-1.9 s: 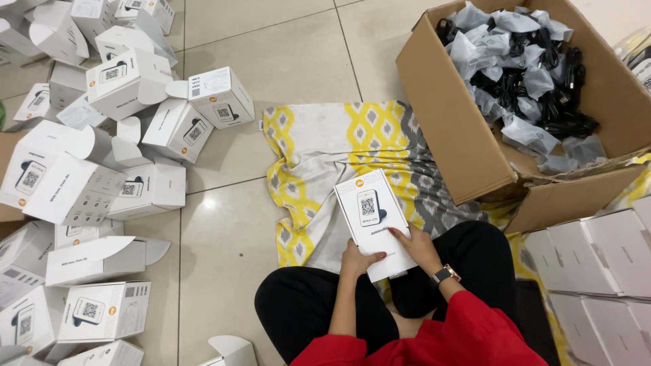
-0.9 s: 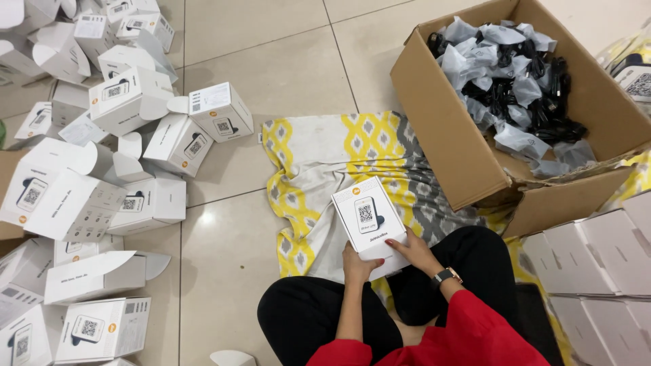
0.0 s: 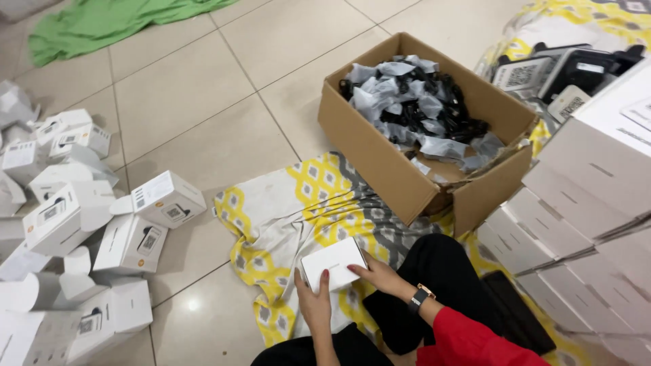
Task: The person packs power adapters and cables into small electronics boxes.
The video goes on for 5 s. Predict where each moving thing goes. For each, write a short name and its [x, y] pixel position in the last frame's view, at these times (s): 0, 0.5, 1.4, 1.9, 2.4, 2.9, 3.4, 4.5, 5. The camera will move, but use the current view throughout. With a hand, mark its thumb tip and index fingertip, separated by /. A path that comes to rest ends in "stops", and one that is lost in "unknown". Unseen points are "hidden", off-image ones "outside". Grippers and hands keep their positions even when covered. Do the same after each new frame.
white JioVoiceBox box: [334, 265] [345, 264] outside outside outside hidden hidden hidden hidden
white JioVoiceBox box with open lid: outside outside outside outside outside outside outside outside [221, 317]
left hand: [323, 272]/[301, 273] [322, 282]/[313, 275] outside outside [606, 123]/[583, 126] [364, 208]/[359, 207] outside outside outside
right hand: [353, 267]/[358, 252] [371, 303]/[380, 255] [528, 216]/[649, 168] [519, 218]/[618, 172] [535, 242]/[606, 192] [371, 264]/[383, 226] outside/[185, 351] outside [279, 309]/[257, 286]

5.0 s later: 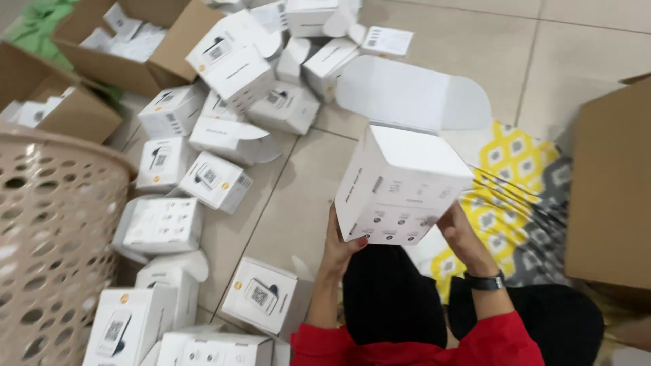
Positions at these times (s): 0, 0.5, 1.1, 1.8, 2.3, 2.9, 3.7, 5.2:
white JioVoiceBox box with open lid: [400, 183] [472, 221] [501, 236] [498, 250] [495, 233] [492, 229] [487, 231] [502, 228]
left hand: [364, 236]/[343, 195] [434, 221]/[436, 202] [472, 248]/[469, 225] [498, 236]/[489, 232] [515, 239]/[509, 225] [483, 255]/[501, 222] [493, 259]/[479, 248] outside
right hand: [454, 221]/[434, 186] [486, 260]/[532, 228] [504, 275]/[523, 259] [478, 264]/[499, 255] [472, 267]/[479, 267] [464, 268]/[473, 266] [469, 268]/[478, 269] outside

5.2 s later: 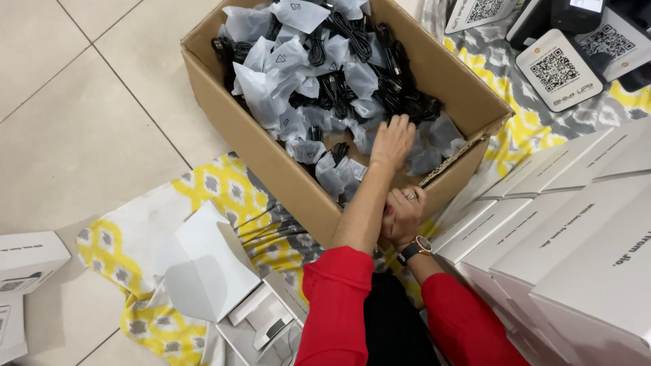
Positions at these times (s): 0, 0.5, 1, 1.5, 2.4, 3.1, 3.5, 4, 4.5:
coiled black cable: [412, 108] [409, 111] [383, 120] [209, 342] [262, 339] [271, 322] stops
power adapter in translucent bag: [422, 156] [422, 156] [410, 132] [234, 341] [319, 348] [311, 332] [315, 321] [289, 343] outside
left hand: [402, 142]/[404, 128] [406, 136]/[410, 123] [402, 157]/[379, 130] [246, 362]/[235, 332] outside/[249, 364] [303, 364]/[304, 346] [284, 345]/[291, 344] [284, 346]/[300, 333] outside/[259, 354]
right hand: [385, 204]/[383, 200] [384, 203]/[381, 196] [382, 205]/[380, 201] [393, 219]/[390, 215] [325, 330]/[309, 322] [322, 308]/[308, 301] [325, 306]/[320, 294] outside outside

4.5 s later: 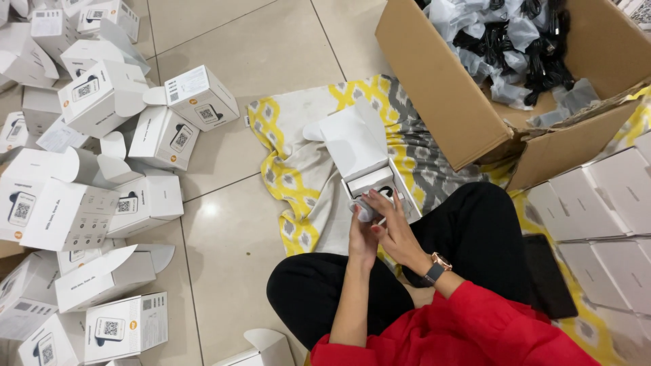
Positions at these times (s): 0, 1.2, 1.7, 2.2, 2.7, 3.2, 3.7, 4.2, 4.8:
white JioVoiceBox box with open lid: [372, 178] [374, 180] [374, 177] [368, 183] [371, 180] [375, 182] [382, 190] [387, 195] [384, 196]
power adapter in translucent bag: [365, 209] [379, 190] [378, 187] [372, 181] hidden hidden hidden hidden hidden
left hand: [357, 208]/[370, 200] [381, 201]/[371, 181] [381, 196]/[367, 181] [373, 190]/[367, 192] [385, 196]/[380, 174] [362, 159]/[341, 152] [373, 208]/[357, 195] [376, 215]/[373, 212] [391, 222]/[379, 209]
right hand: [371, 221]/[367, 199] [393, 214]/[396, 199] [393, 215]/[394, 195] [390, 209]/[405, 180] [394, 210]/[404, 181] [396, 210]/[404, 180] [401, 195]/[418, 176] [409, 191]/[406, 183] [402, 208]/[399, 195]

